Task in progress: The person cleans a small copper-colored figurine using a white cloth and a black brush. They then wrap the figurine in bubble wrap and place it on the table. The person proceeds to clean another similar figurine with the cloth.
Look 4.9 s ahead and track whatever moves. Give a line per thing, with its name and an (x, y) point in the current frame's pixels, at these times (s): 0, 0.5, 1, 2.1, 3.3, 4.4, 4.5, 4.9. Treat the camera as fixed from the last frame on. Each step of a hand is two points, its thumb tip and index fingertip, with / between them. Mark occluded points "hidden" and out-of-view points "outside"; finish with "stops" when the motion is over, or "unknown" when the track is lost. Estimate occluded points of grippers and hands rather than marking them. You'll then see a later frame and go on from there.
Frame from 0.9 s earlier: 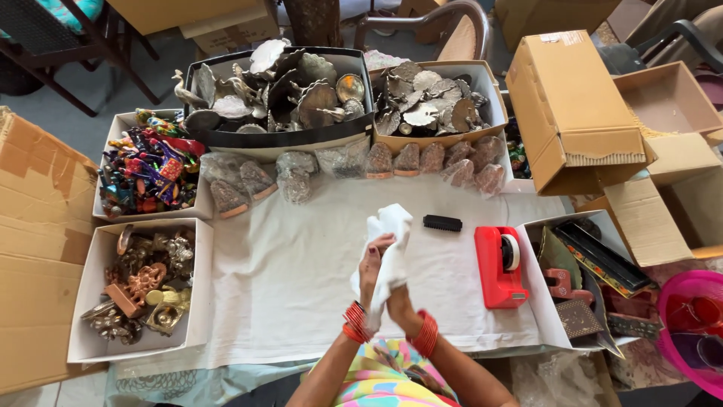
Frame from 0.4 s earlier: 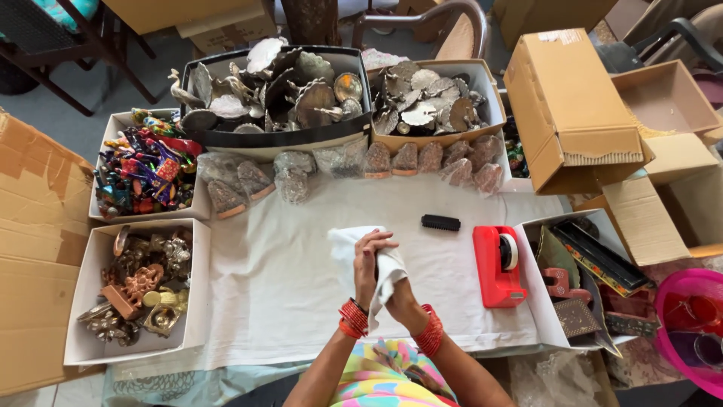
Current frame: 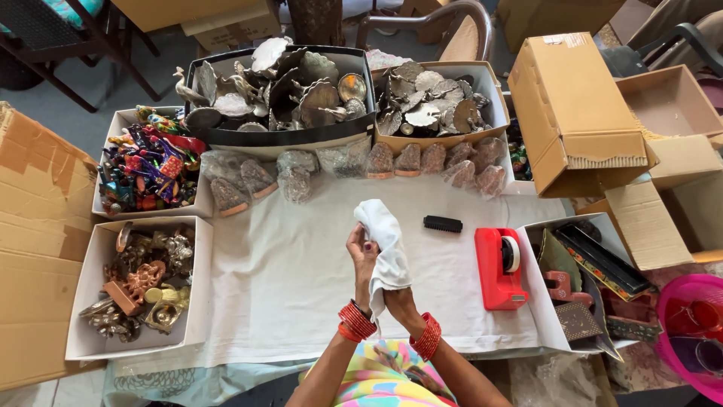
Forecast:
white cloth: (386, 249) (364, 272) (375, 268) (388, 268) (382, 274) (395, 265) stops
small copper-colored figurine: hidden (344, 261) hidden (373, 258) hidden (370, 262) (368, 261) (377, 258)
left hand: (367, 247)/(362, 225) (326, 243)/(344, 228) (347, 242)/(353, 224) (369, 244)/(383, 234) (365, 243)/(377, 236) (383, 253)/(386, 242) (380, 254)/(385, 244) (386, 256)/(381, 241)
right hand: (379, 275)/(379, 256) (358, 320)/(357, 294) (363, 289)/(371, 262) (383, 278)/(381, 256) (384, 267)/(380, 242) (386, 275)/(384, 255) (385, 274)/(386, 255) (398, 265)/(389, 254)

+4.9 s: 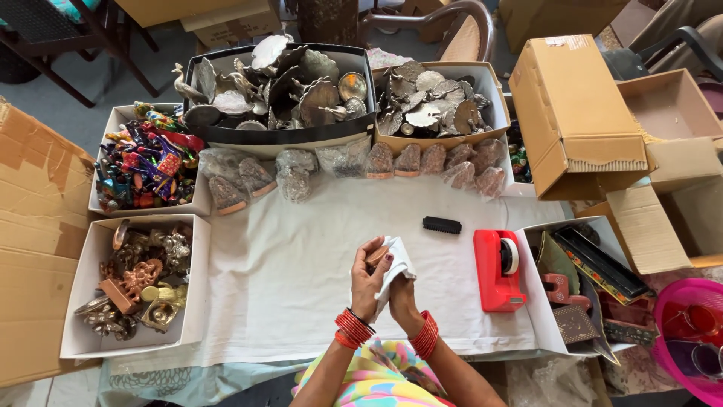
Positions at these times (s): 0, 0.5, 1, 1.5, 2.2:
small copper-colored figurine: (377, 257) (378, 259) (379, 265) (380, 270) (397, 264)
left hand: (387, 255)/(382, 240) (387, 259)/(388, 250) (379, 254)/(378, 242) (392, 263)/(388, 246) (402, 263)/(401, 248)
right hand: (398, 264)/(389, 253) (389, 269)/(393, 254) (374, 282)/(380, 263) (401, 259)/(387, 258) (405, 262)/(390, 254)

